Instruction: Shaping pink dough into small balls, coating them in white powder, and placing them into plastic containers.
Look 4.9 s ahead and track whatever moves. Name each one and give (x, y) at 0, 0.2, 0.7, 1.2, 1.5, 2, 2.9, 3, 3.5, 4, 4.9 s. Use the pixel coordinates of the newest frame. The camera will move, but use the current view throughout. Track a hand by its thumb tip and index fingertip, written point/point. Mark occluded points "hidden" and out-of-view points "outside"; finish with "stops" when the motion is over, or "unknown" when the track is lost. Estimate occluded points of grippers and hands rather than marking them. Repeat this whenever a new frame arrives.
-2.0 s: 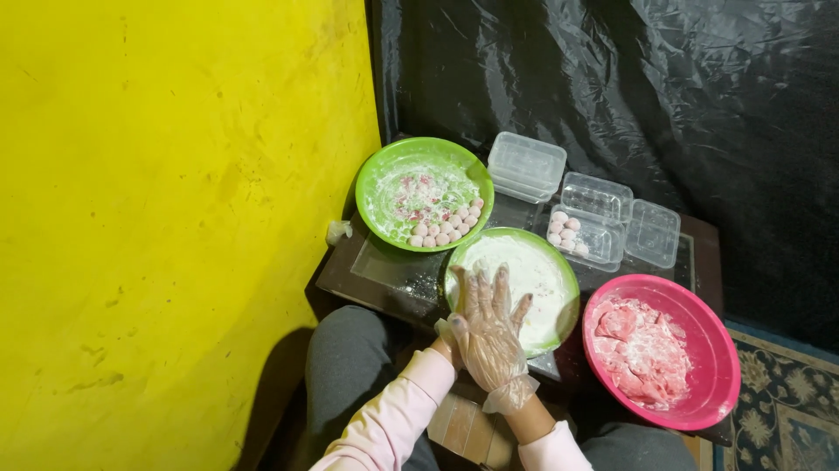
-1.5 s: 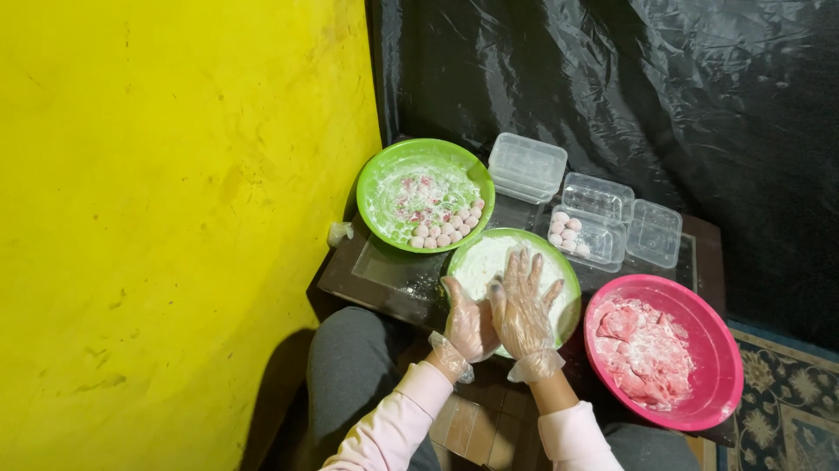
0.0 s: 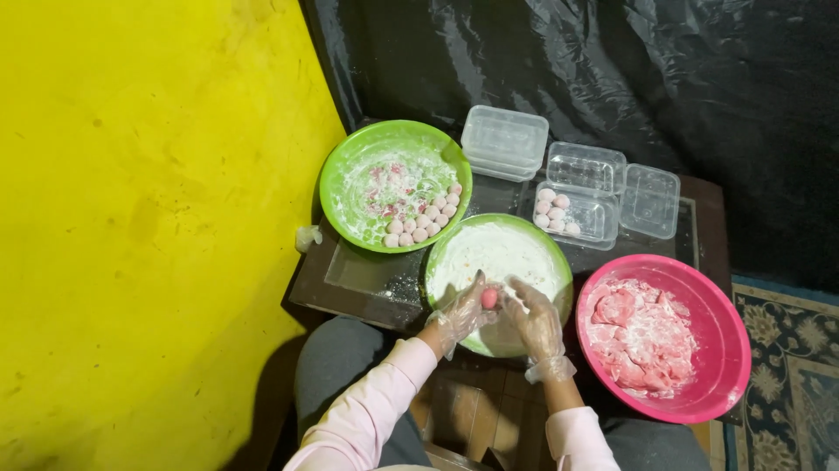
small pink dough ball: (489, 298) (494, 297) (497, 296) (487, 284) (487, 284) (487, 284) (494, 270) (497, 270) (500, 271) (483, 281) (481, 284)
left hand: (480, 261)/(501, 282) (482, 267)/(493, 295) (493, 297)/(490, 288) (475, 302)/(479, 290) (460, 294)/(458, 277) (440, 299)/(441, 280) (450, 296)/(445, 289) (449, 293)/(443, 290) (450, 297)/(440, 283) (448, 303)/(444, 276) (466, 288)/(468, 278)
right hand: (507, 301)/(511, 280) (487, 311)/(492, 281) (492, 307)/(496, 286) (508, 312)/(517, 285) (484, 330)/(509, 315) (462, 322)/(466, 315) (495, 275)/(495, 274) (497, 272)/(497, 277) (498, 274)/(499, 277) (507, 252)/(516, 251) (490, 286)/(491, 282)

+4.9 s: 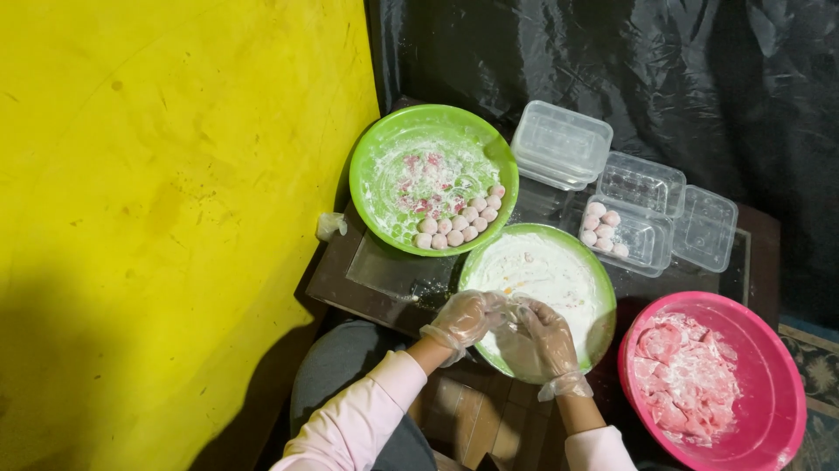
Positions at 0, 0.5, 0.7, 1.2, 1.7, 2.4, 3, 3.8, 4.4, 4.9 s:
small pink dough ball: (511, 309) (513, 313) (519, 318) (507, 317) (510, 321) (511, 320) (633, 235) (622, 234) (615, 233) (615, 233)
left hand: (497, 313)/(500, 302) (509, 311)/(506, 308) (512, 303)/(504, 306) (503, 313)/(512, 320) (511, 317)/(514, 325) (510, 311)/(520, 321) (507, 304)/(510, 313) (507, 313)/(508, 305) (511, 316)/(510, 302) (515, 333)/(520, 316)
right hand: (520, 311)/(520, 305) (516, 329)/(519, 304) (511, 325)/(521, 309) (504, 331)/(513, 299) (509, 332)/(509, 307) (509, 324)/(507, 303) (624, 240)/(627, 229) (615, 241)/(606, 240) (565, 282)/(566, 303) (668, 343)/(669, 334)

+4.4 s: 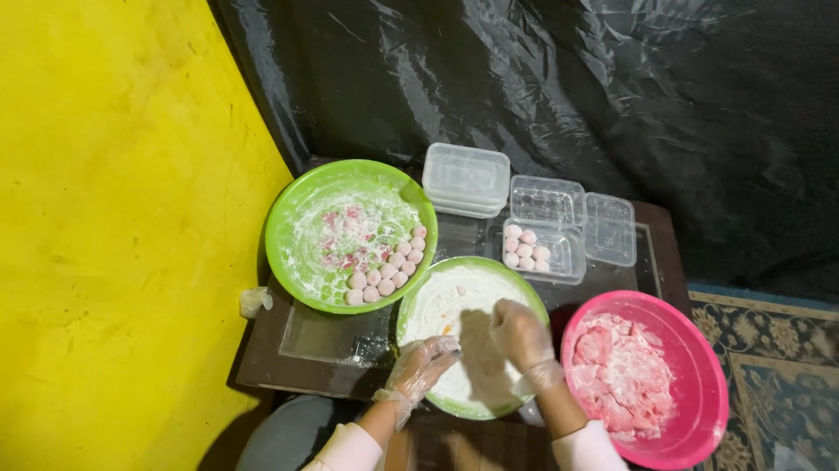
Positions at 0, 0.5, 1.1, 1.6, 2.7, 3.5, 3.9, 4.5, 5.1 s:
piece of pink dough: hidden hidden hidden hidden (630, 355) (626, 355) (641, 358) (670, 363) (598, 345)
left hand: (458, 358)/(455, 342) (465, 373)/(469, 354) (580, 383)/(577, 372) (628, 335)/(639, 355) (611, 335)/(619, 341) (620, 336)/(625, 340) (602, 332)/(593, 334) (637, 341)/(639, 352) (606, 365)/(595, 353)
right hand: (505, 309)/(511, 329) (608, 348)/(607, 339) (598, 360)/(608, 348) (623, 367)/(627, 353) (627, 364)/(633, 353) (617, 359)/(622, 349) (625, 364)/(624, 361) (683, 369)/(682, 354) (612, 383)/(612, 346)

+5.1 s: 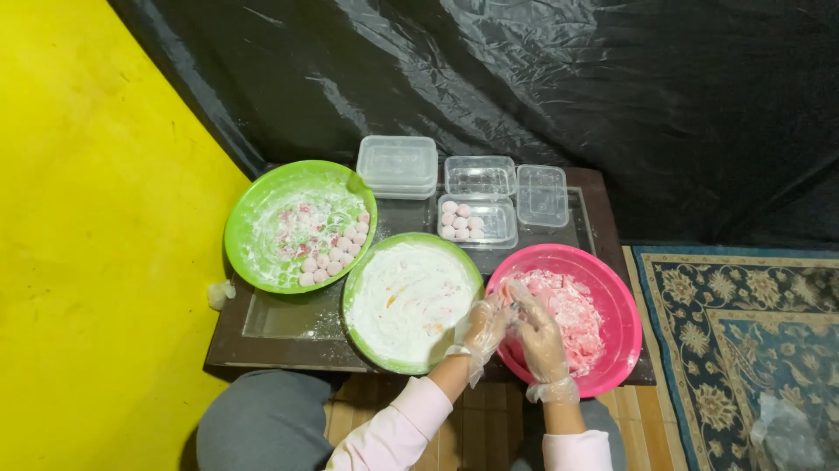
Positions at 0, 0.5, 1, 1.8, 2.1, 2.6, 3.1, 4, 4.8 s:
piece of pink dough: (507, 293) (472, 324) (460, 336) (437, 336) (436, 331) (439, 330) (442, 340) (428, 336) (435, 335)
left hand: (519, 311)/(515, 304) (464, 335)/(477, 329) (437, 349)/(447, 346) (431, 328)/(439, 326) (435, 337)/(436, 324) (434, 343)/(427, 332) (424, 359)/(428, 344) (423, 337)/(424, 325) (409, 348)/(423, 342)
right hand: (514, 321)/(513, 289) (464, 342)/(474, 303) (458, 322)/(458, 316) (428, 341)/(420, 319) (441, 351)/(440, 308) (426, 337)/(437, 323) (459, 300)/(455, 302) (421, 353)/(426, 312) (457, 299)/(454, 298)

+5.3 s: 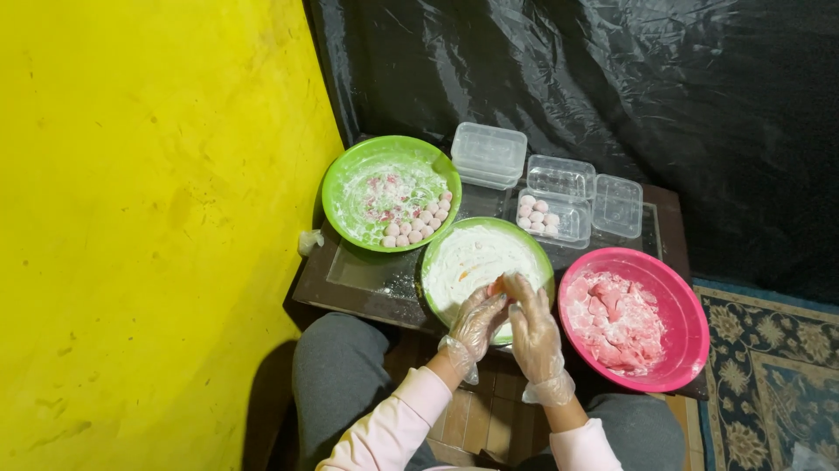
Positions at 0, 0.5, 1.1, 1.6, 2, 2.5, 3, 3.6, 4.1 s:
piece of pink dough: (498, 288) (506, 295) (517, 298) (503, 282) (509, 297) (512, 307) (502, 280) (508, 300) (509, 304)
left hand: (506, 291)/(504, 286) (508, 301)/(502, 308) (496, 316)/(502, 308) (500, 291)/(503, 289) (504, 313)/(502, 304) (495, 320)/(500, 313) (497, 290)/(506, 282) (505, 308)/(498, 302) (489, 311)/(490, 307)
right hand: (513, 307)/(516, 275) (506, 294)/(512, 285) (538, 264)/(536, 274) (522, 310)/(506, 292) (503, 300)/(511, 287) (543, 267)/(537, 273) (503, 313)/(498, 284) (499, 306)/(503, 294) (532, 270)/(526, 285)

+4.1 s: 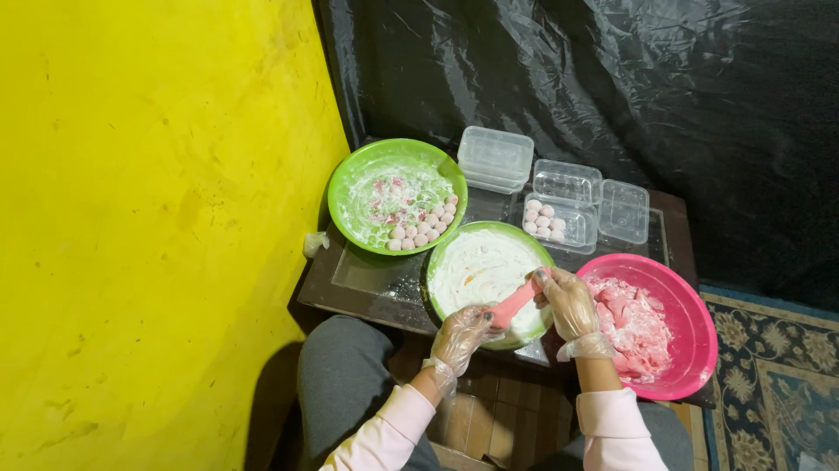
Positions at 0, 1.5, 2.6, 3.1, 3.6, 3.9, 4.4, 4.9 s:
piece of pink dough: (513, 304) (514, 309) (504, 300) (505, 301) (498, 301) (506, 297) (496, 307) (493, 299)
left hand: (492, 311)/(494, 307) (501, 321)/(506, 313) (500, 304)/(500, 299) (506, 312)/(510, 303) (477, 291)/(505, 289) (471, 284)/(503, 280) (463, 268)/(495, 265) (455, 274)/(473, 263)
right hand: (536, 271)/(530, 286) (536, 282)/(527, 298) (523, 304)/(515, 289) (505, 308)/(511, 293) (507, 308)/(499, 295) (503, 309)/(513, 293) (497, 313)/(501, 291) (490, 310)/(494, 299)

